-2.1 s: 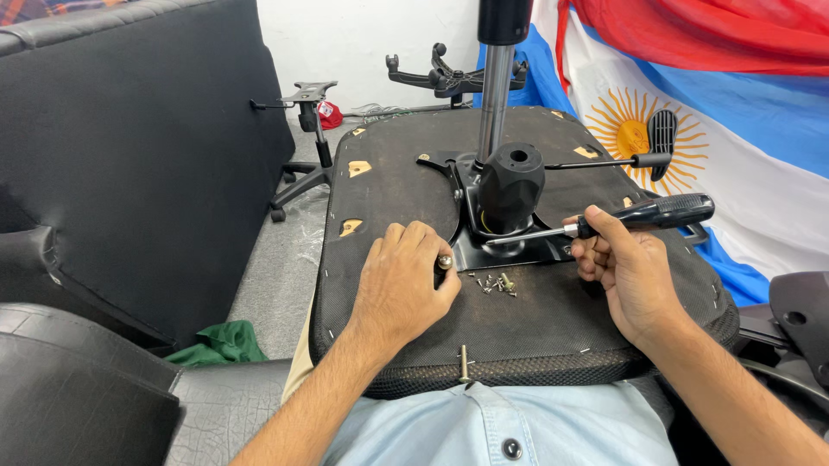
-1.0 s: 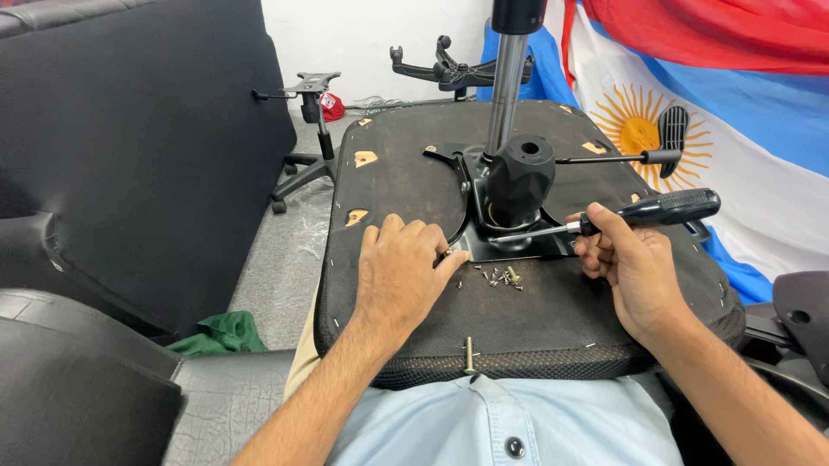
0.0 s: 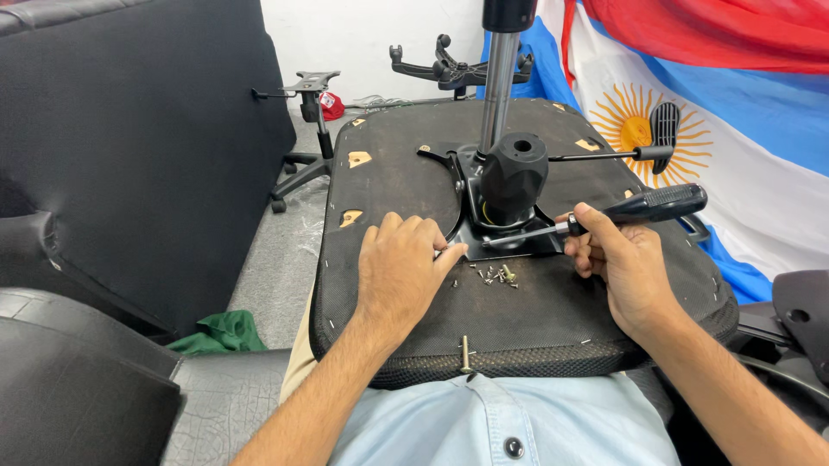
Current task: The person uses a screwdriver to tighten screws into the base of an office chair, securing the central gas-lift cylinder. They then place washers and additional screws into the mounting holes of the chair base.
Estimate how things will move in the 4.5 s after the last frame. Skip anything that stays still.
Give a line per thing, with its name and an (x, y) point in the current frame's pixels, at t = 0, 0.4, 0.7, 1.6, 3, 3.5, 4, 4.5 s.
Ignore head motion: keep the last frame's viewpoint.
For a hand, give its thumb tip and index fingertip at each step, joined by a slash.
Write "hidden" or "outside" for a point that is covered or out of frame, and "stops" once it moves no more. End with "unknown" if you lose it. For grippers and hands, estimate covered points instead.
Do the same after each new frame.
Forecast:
left hand: (463, 253)/(435, 256) (453, 253)/(446, 251) (448, 257)/(451, 249) (447, 256)/(445, 252) (448, 269)/(449, 246) (458, 259)/(431, 259) (449, 261)/(444, 253) (452, 257)/(442, 251)

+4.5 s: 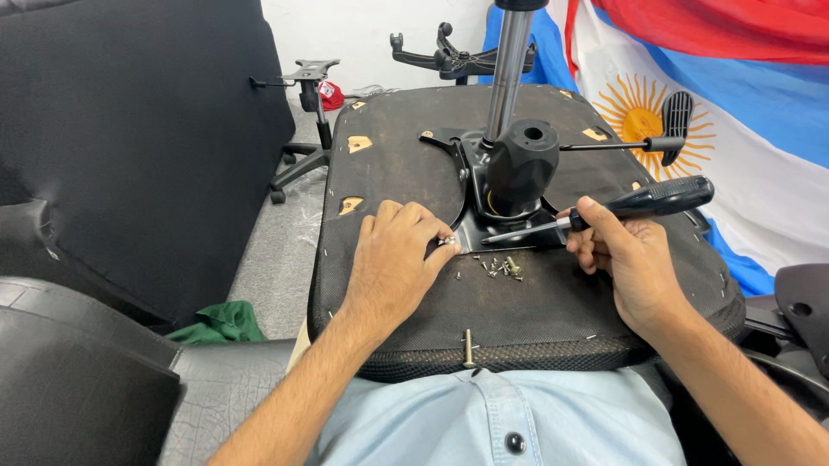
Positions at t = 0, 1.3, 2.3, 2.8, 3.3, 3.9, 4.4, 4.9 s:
black-handled screwdriver: (618, 210) (617, 211) (618, 211) (616, 210) (692, 187) (655, 224) stops
right hand: (587, 203)/(567, 221) (590, 204)/(576, 233) (590, 203)/(576, 230) (587, 203)/(583, 244) (657, 185)/(633, 189) (662, 184)/(604, 226) (653, 186)/(603, 231) (647, 186)/(600, 234)

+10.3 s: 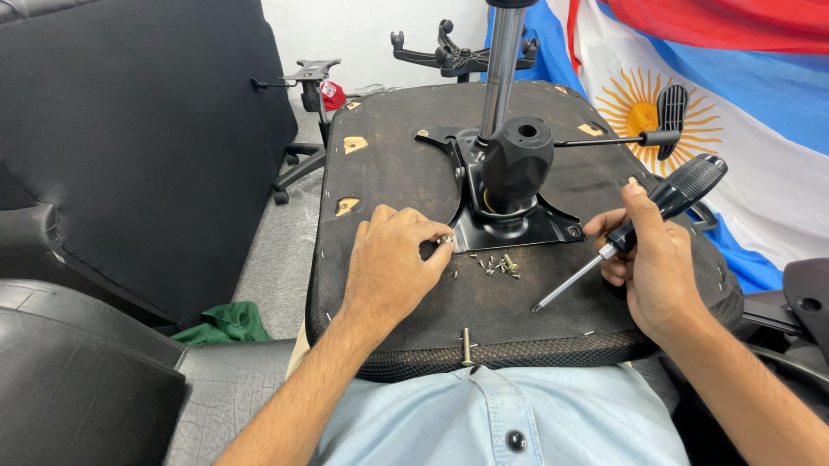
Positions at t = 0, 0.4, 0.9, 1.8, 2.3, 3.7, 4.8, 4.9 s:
black-handled screwdriver: (644, 221) (645, 222) (645, 220) (644, 220) (643, 218) (584, 232) (563, 252) (560, 251)
brass bolt with washer: (447, 239) (452, 241) (453, 240) (441, 223) (449, 200) (543, 250) (534, 262) (528, 259)
left hand: (451, 248)/(448, 240) (449, 252)/(452, 235) (452, 248)/(450, 239) (445, 234)/(440, 232) (453, 202)/(466, 203) (531, 250)/(536, 234) (475, 257)/(466, 217) (476, 265)/(465, 222)
right hand: (635, 186)/(597, 235) (639, 186)/(597, 235) (636, 186)/(596, 233) (635, 186)/(595, 234) (633, 183)/(595, 231) (549, 259)/(551, 256) (538, 268)/(546, 267) (536, 268)/(551, 264)

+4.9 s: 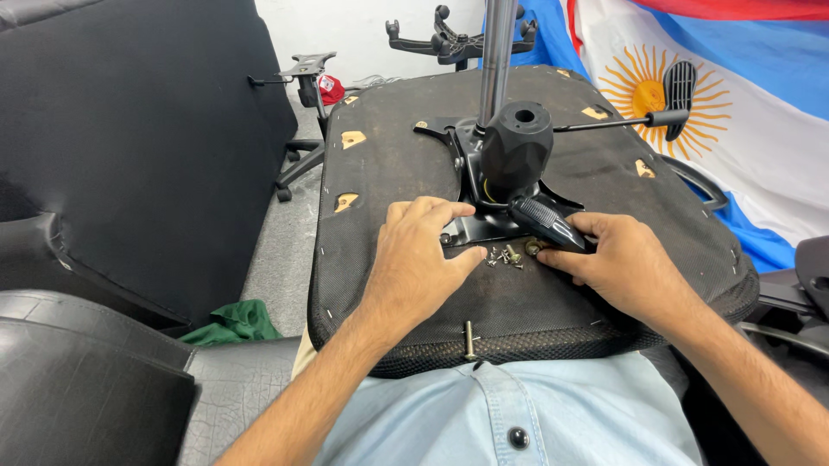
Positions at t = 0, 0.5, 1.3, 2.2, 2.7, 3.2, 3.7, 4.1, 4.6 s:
black-handled screwdriver: (565, 238) (687, 150) (546, 24) (542, 20) (534, 23) (520, 31) (538, 23) stops
left hand: (479, 256)/(467, 213) (430, 169)/(409, 147) (473, 190)/(467, 177) (468, 198)/(454, 203) (467, 198)/(451, 206) (463, 200)/(453, 201) stops
right hand: (541, 256)/(556, 252) (667, 129)/(640, 128) (530, 27)/(543, 7) (523, 39)/(527, 33) (519, 40)/(538, 34) (511, 50)/(521, 45) (523, 44)/(527, 41) (527, 49)/(544, 47) (528, 39)/(538, 39)

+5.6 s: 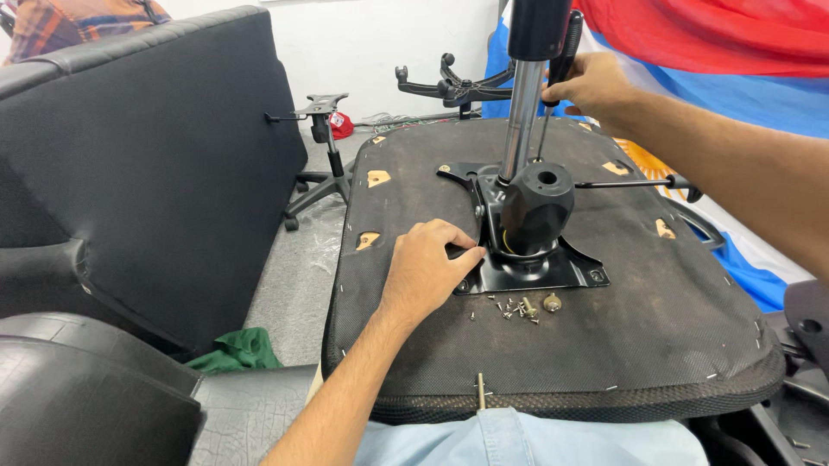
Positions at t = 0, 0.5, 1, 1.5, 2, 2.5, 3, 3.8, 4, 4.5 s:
black-handled screwdriver: (558, 75) (562, 71) (567, 69) (569, 73) (568, 70) (566, 70) (578, 72) stops
right hand: (546, 95)/(546, 84) (546, 93)/(558, 91) (550, 93)/(557, 88) (551, 93)/(557, 83) (554, 89)/(562, 81) (553, 88)/(557, 85) (560, 89)/(572, 86) (559, 91)/(565, 81) (559, 94)/(569, 81) (558, 98)/(573, 91)

